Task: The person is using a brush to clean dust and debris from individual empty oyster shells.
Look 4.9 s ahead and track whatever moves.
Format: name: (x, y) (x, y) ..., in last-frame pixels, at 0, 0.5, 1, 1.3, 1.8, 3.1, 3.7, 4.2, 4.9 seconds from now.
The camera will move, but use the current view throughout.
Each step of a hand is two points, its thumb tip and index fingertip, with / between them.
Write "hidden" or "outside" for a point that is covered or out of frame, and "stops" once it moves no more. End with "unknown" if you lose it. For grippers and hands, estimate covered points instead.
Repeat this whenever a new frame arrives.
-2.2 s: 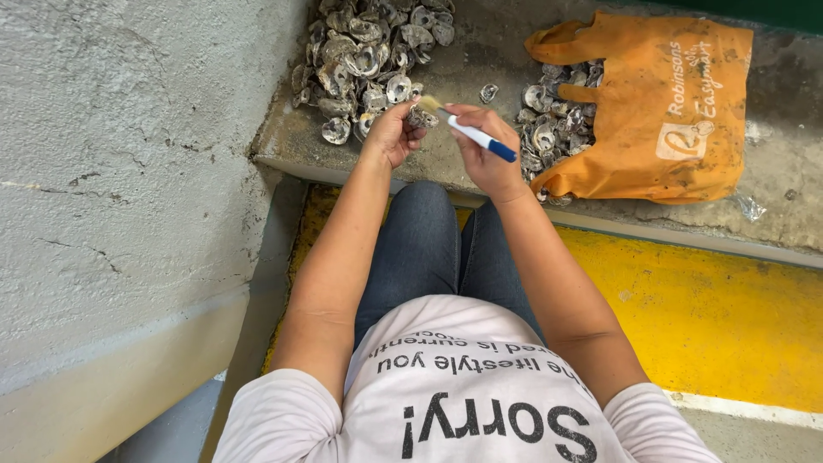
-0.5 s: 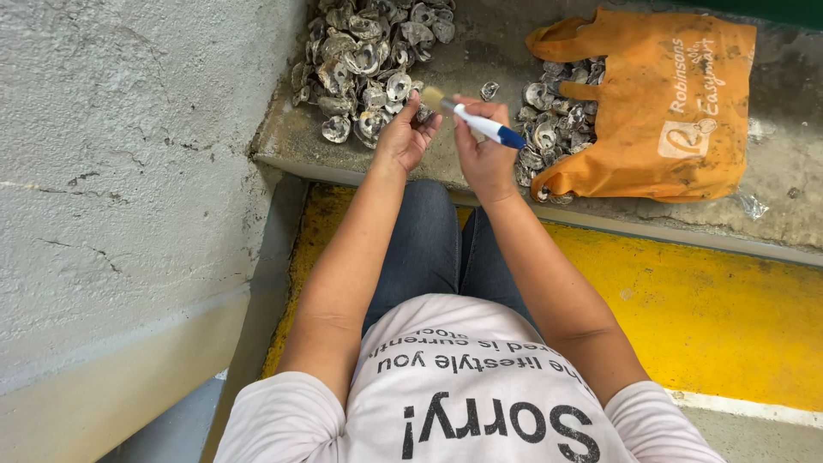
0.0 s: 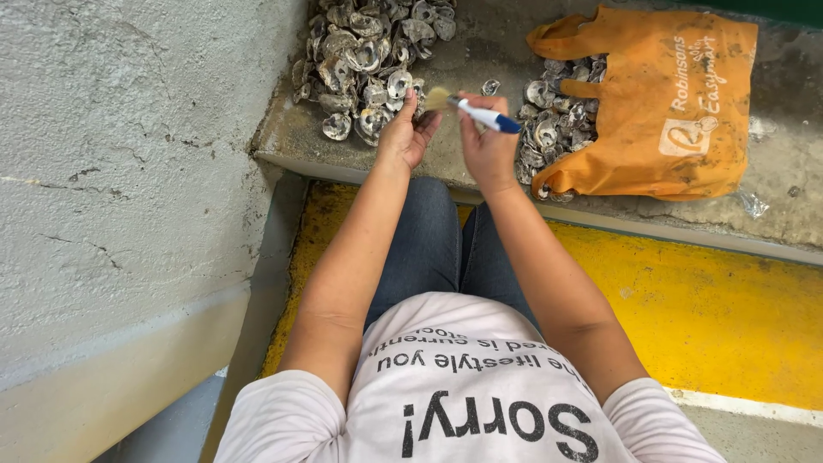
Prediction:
paintbrush with white and blue handle: (475, 112) (486, 109) (483, 107) (482, 113) (495, 109) (487, 113) (498, 109) (485, 108) (494, 104)
left hand: (408, 91)/(425, 104) (414, 92)/(426, 102) (418, 96)/(427, 99) (419, 93)/(433, 101) (412, 98)/(432, 100) (413, 100)/(424, 104) (417, 102)/(426, 105) (435, 114)/(434, 82) (418, 116)/(424, 63)
right hand: (459, 111)/(469, 104) (466, 105)/(478, 98) (469, 104)/(481, 99) (465, 111)/(477, 104) (479, 106)/(489, 101) (472, 110)/(481, 104) (481, 107)/(492, 100) (467, 105)/(480, 100) (477, 103)/(490, 96)

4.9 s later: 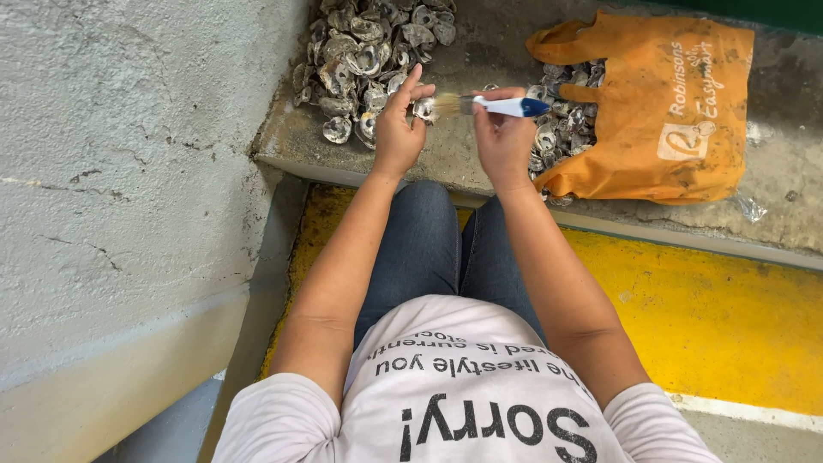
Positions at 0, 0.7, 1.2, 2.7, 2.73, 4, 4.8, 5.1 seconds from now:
paintbrush with white and blue handle: (491, 105) (487, 113) (467, 120) (487, 150) (487, 152) (549, 111) (497, 118) (489, 122)
gray and white oyster shell: (426, 109) (422, 114) (418, 118) (359, 74) (353, 67) hidden hidden hidden
small gray and white oyster shell: (491, 89) (491, 89) (491, 89) (491, 89) (491, 89) (463, 80) (428, 112) (429, 115)
left hand: (415, 118)/(421, 65) (416, 119)/(423, 93) (408, 125)/(425, 100) (362, 78)/(360, 69) (358, 69)/(353, 57) (457, 108)/(465, 76) (433, 128)/(429, 95) (434, 129)/(430, 98)
right hand: (474, 104)/(487, 97) (468, 110)/(480, 105) (453, 122)/(464, 113) (471, 150)/(481, 144) (472, 152)/(481, 146) (535, 105)/(546, 103) (477, 115)/(487, 109) (471, 120)/(481, 114)

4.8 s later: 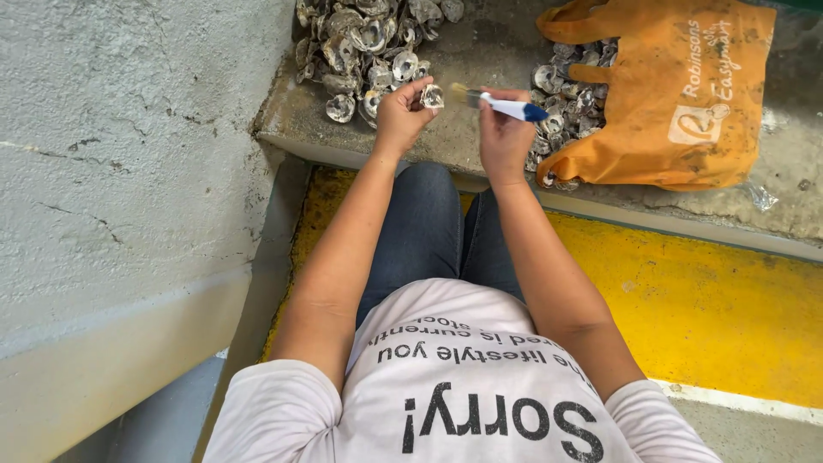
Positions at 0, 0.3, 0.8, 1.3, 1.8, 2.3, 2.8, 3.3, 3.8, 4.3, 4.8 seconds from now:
paintbrush with white and blue handle: (500, 104) (492, 109) (484, 107) (508, 98) (487, 100) (491, 100) (491, 99) (493, 93) (479, 98) (494, 91) (483, 90)
left hand: (437, 113)/(433, 80) (438, 114)/(435, 82) (440, 115)/(439, 84) (438, 110)/(437, 79) (439, 108)/(437, 78) (433, 111)/(434, 80) (434, 110)/(435, 81) (438, 101)/(429, 75) (442, 105)/(430, 78) (440, 102)/(429, 77) (418, 81)/(428, 80)
right hand: (481, 101)/(491, 95) (474, 106)/(485, 100) (466, 105)/(478, 100) (493, 92)/(504, 90) (466, 101)/(479, 94) (475, 97)/(487, 92) (471, 96)/(484, 91) (473, 89)/(485, 83) (460, 96)/(472, 89) (473, 90)/(484, 82) (463, 89)/(477, 80)

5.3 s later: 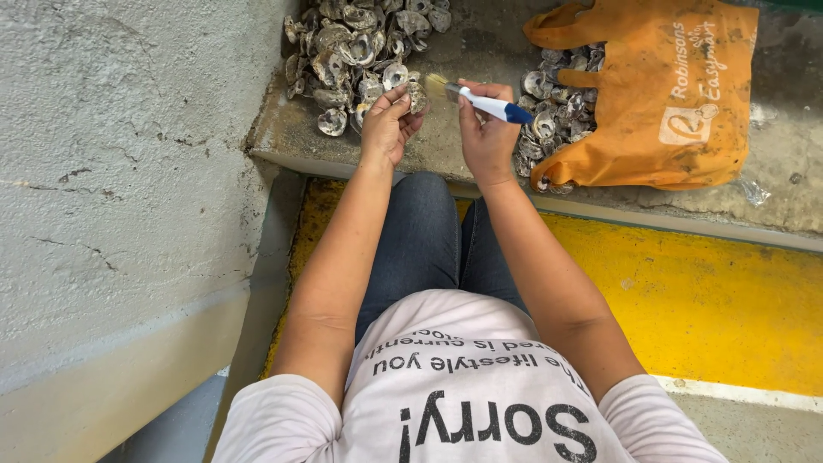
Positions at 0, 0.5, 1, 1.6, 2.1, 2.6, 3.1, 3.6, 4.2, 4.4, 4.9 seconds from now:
paintbrush with white and blue handle: (480, 100) (462, 104) (469, 101) (466, 97) (488, 92) (498, 87) (490, 88) (487, 78) (492, 77) (498, 80) (488, 78)
small gray and white oyster shell: (414, 98) (414, 95) (418, 93) (418, 95) (417, 93) (416, 87) (413, 85) (411, 75) (416, 80) (422, 75) (413, 71)
left hand: (406, 95)/(408, 86) (409, 98)/(410, 90) (412, 97)/(412, 90) (412, 100)/(412, 93) (411, 99)/(412, 92) (409, 98)/(407, 90) (417, 85)/(414, 70) (414, 80)/(412, 58) (419, 84)/(417, 73) (416, 85)/(414, 75) (410, 84)/(402, 79)
right hand: (462, 99)/(474, 90) (448, 104)/(456, 99) (451, 99)/(461, 93) (447, 96)/(458, 91) (468, 90)/(480, 85) (483, 81)/(495, 77) (467, 85)/(481, 78) (473, 74)/(485, 69) (475, 74)/(488, 69) (478, 72)/(490, 70) (471, 74)/(483, 68)

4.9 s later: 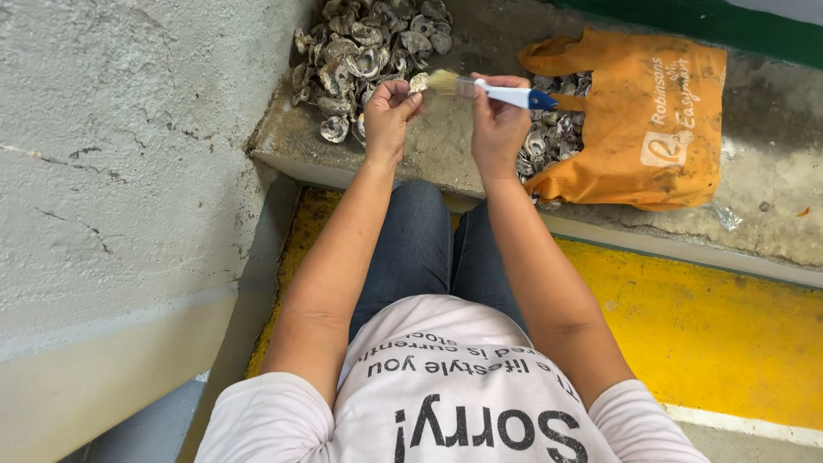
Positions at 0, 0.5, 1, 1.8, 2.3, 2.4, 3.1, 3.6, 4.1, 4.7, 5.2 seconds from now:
paintbrush with white and blue handle: (492, 91) (482, 92) (481, 89) (484, 100) (471, 99) (486, 96) (484, 99) (469, 104) (495, 103) (490, 101) (473, 107)
small gray and white oyster shell: (419, 84) (416, 91) (415, 87) (417, 88) (414, 95) (418, 94) (414, 97) (412, 97) (417, 98) stops
left hand: (416, 96)/(409, 91) (420, 103)/(413, 76) (420, 97)/(415, 75) (412, 94)/(409, 77) (420, 103)/(416, 86) (417, 103)/(411, 83) (410, 105)/(388, 66) (417, 107)/(412, 74) (416, 103)/(414, 81) (412, 105)/(417, 90) (415, 106)/(419, 94)
right hand: (476, 86)/(488, 82) (460, 87)/(474, 82) (465, 84)/(478, 79) (466, 96)/(477, 90) (454, 98)/(467, 92) (469, 92)/(481, 89) (466, 93)/(477, 91) (450, 103)/(462, 98) (481, 98)/(493, 93) (472, 97)/(485, 92) (455, 107)/(466, 100)

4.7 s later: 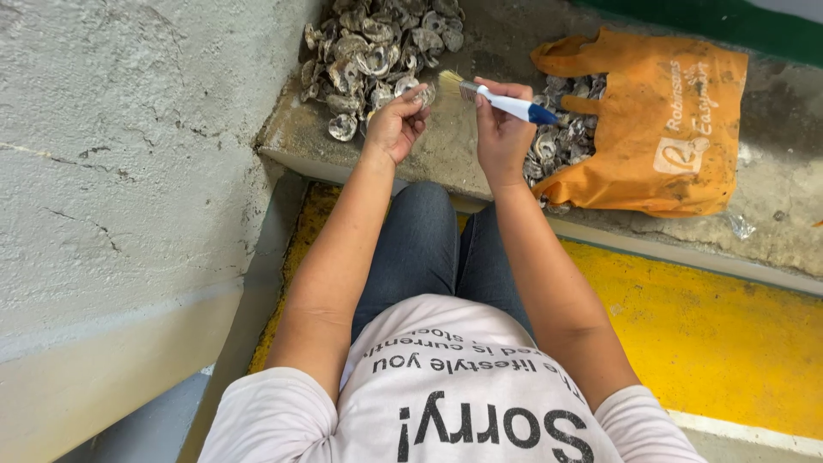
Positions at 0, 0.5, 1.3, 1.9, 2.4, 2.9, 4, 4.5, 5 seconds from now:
paintbrush with white and blue handle: (498, 100) (480, 106) (506, 104) (502, 108) (496, 114) (499, 126) (479, 145) (500, 127) (499, 127)
small gray and white oyster shell: (423, 96) (423, 100) (425, 93) (428, 98) (431, 97) (429, 107) (432, 138) (438, 121) (442, 121)
left hand: (418, 102)/(423, 87) (420, 104)/(425, 91) (425, 106)/(413, 68) (438, 109)/(437, 84) (434, 104)/(433, 83) (431, 110)/(428, 90) (439, 143)/(432, 105) (439, 127)/(428, 89) (440, 118)/(447, 106)
right hand: (480, 96)/(492, 91) (462, 106)/(474, 99) (491, 98)/(502, 95) (483, 101)/(496, 97) (478, 109)/(489, 105) (487, 122)/(498, 118) (465, 143)/(475, 138) (489, 124)/(499, 119) (483, 123)/(494, 121)

